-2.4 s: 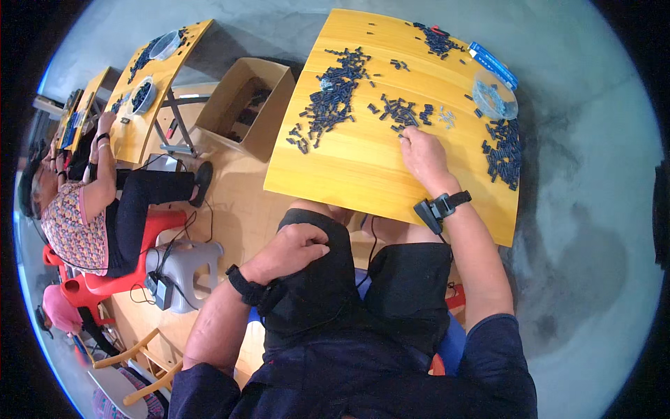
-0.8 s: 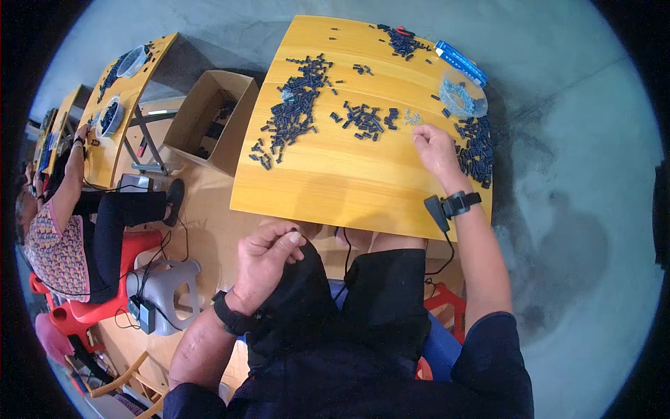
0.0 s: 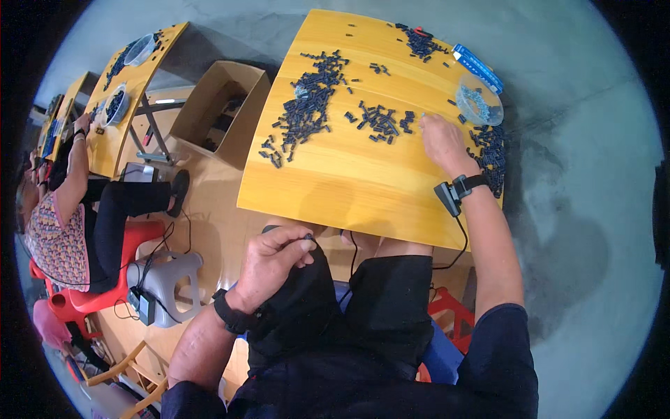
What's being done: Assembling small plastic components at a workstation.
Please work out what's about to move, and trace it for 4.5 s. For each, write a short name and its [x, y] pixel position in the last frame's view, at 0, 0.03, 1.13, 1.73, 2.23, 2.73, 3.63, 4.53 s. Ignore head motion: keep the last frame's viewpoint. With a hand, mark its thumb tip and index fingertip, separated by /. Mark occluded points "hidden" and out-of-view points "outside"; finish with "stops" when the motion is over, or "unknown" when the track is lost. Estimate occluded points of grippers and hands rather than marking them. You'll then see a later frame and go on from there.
small black plastic housing: [309, 237] [308, 237] [325, 244] [319, 242] [317, 244] [319, 243] [317, 250] [322, 241]
left hand: [306, 244]/[312, 237] [306, 243]/[313, 237] [324, 252]/[329, 248] [320, 250]/[327, 248] [319, 248]/[326, 251] [319, 247]/[328, 246] [319, 255]/[326, 256] [322, 249]/[331, 247]
right hand: [425, 128]/[427, 123] [427, 127]/[428, 123] [340, 241]/[340, 243] [327, 243]/[330, 245] [330, 251]/[331, 249] [328, 245]/[325, 242] [333, 257]/[323, 253] [332, 249]/[329, 243]

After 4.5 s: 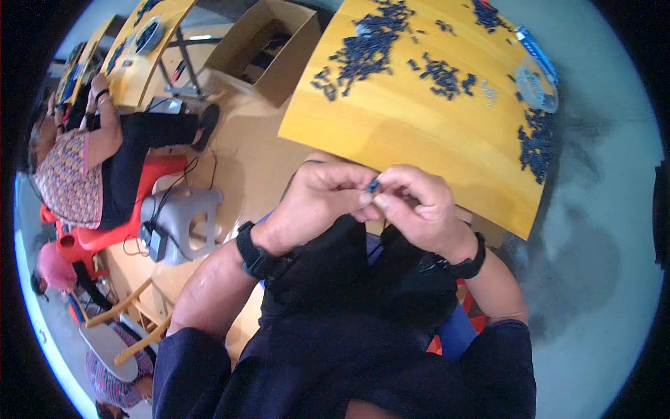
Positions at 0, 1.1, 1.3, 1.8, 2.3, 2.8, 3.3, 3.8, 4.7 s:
small black plastic housing: [371, 188] [364, 187] [363, 192] [365, 185] [366, 190] [363, 185] [364, 174] [366, 176] [369, 179]
tiny light blue insert: [374, 183] [366, 185] [365, 190] [367, 184] [368, 188] [365, 184] [365, 171] [367, 174] hidden
small black plastic cap: hidden hidden hidden hidden hidden hidden hidden [394, 148] [375, 172]
left hand: [369, 196]/[379, 195] [364, 191]/[375, 189] [362, 197]/[371, 194] [361, 187]/[368, 189] [363, 194]/[369, 194] [361, 188]/[368, 189] [359, 179]/[369, 177] [360, 181]/[369, 179] [363, 183]/[374, 183]
right hand: [380, 198]/[379, 190] [375, 195]/[374, 189] [374, 198]/[374, 193] [408, 114]/[406, 114] [389, 75]/[393, 74] [395, 78]/[398, 80] [399, 82]/[402, 83] [401, 146]/[397, 143] [383, 174]/[378, 171]

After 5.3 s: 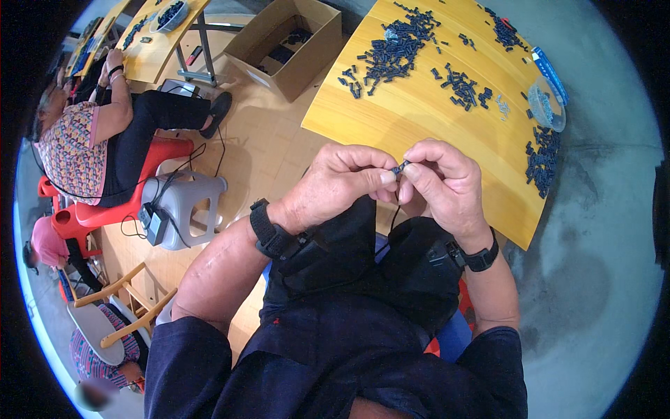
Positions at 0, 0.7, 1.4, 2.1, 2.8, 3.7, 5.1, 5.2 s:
small black plastic housing: [396, 171] [396, 175] [404, 191] [411, 184] [413, 181] [416, 181] hidden hidden
small black plastic cap: [404, 164] [401, 171] [408, 189] [417, 181] [420, 178] [423, 177] hidden hidden
left hand: [391, 175]/[400, 176] [392, 177]/[402, 181] [400, 190]/[409, 193] [405, 190]/[412, 192] [408, 196]/[417, 187] [409, 197]/[419, 187] [392, 183]/[408, 178] [392, 183]/[407, 178]
right hand: [412, 167]/[407, 163] [409, 171]/[406, 167] [414, 188]/[410, 182] [426, 190]/[418, 179] [432, 182]/[420, 176] [453, 156]/[413, 200] [400, 159]/[363, 169] [400, 159]/[356, 163]

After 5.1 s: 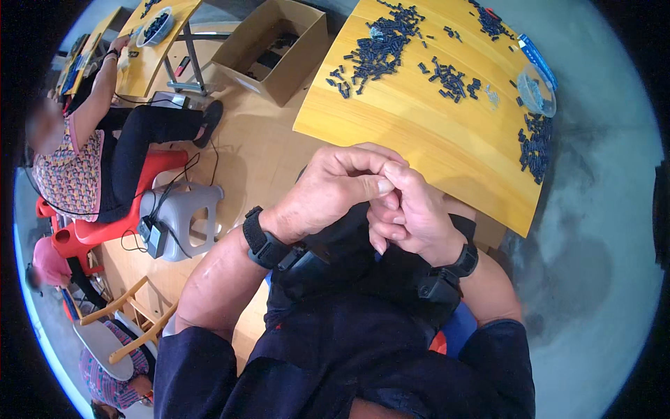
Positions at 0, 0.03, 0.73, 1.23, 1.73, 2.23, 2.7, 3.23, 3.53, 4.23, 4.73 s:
small black plastic housing: hidden hidden hidden hidden hidden hidden [415, 100] [380, 148] [369, 157] [373, 173] [369, 169]
left hand: [385, 181]/[400, 175] [384, 180]/[399, 174] [374, 179]/[379, 151] [364, 179]/[366, 171] [357, 178]/[359, 170] [359, 177]/[359, 169] [358, 159]/[362, 145] [374, 164]/[382, 141] [369, 163]/[375, 155] [369, 174]/[377, 172] [364, 173]/[372, 171]
right hand: [391, 157]/[355, 169] [391, 156]/[348, 164] [432, 152]/[444, 165] [483, 138]/[494, 145] [448, 104]/[452, 108] [434, 84]/[431, 82] [421, 98]/[413, 98] [390, 151]/[379, 145] [378, 162]/[368, 152] [501, 115]/[500, 114] [491, 110]/[493, 110]

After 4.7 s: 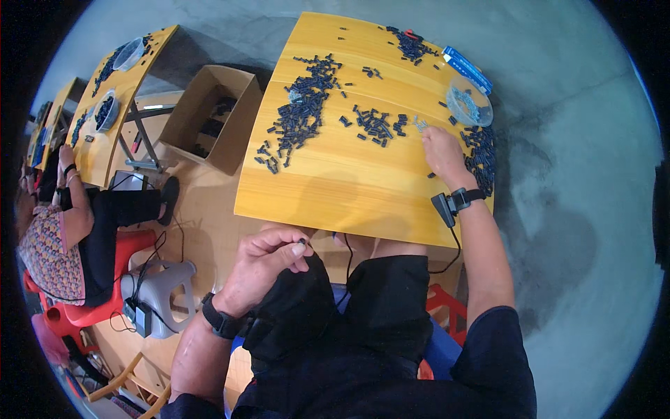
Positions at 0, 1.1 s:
small black plastic housing: [303, 242] [316, 245]
left hand: [299, 247]/[307, 243] [312, 251]/[321, 245]
right hand: [425, 138]/[428, 137] [358, 225]/[349, 225]

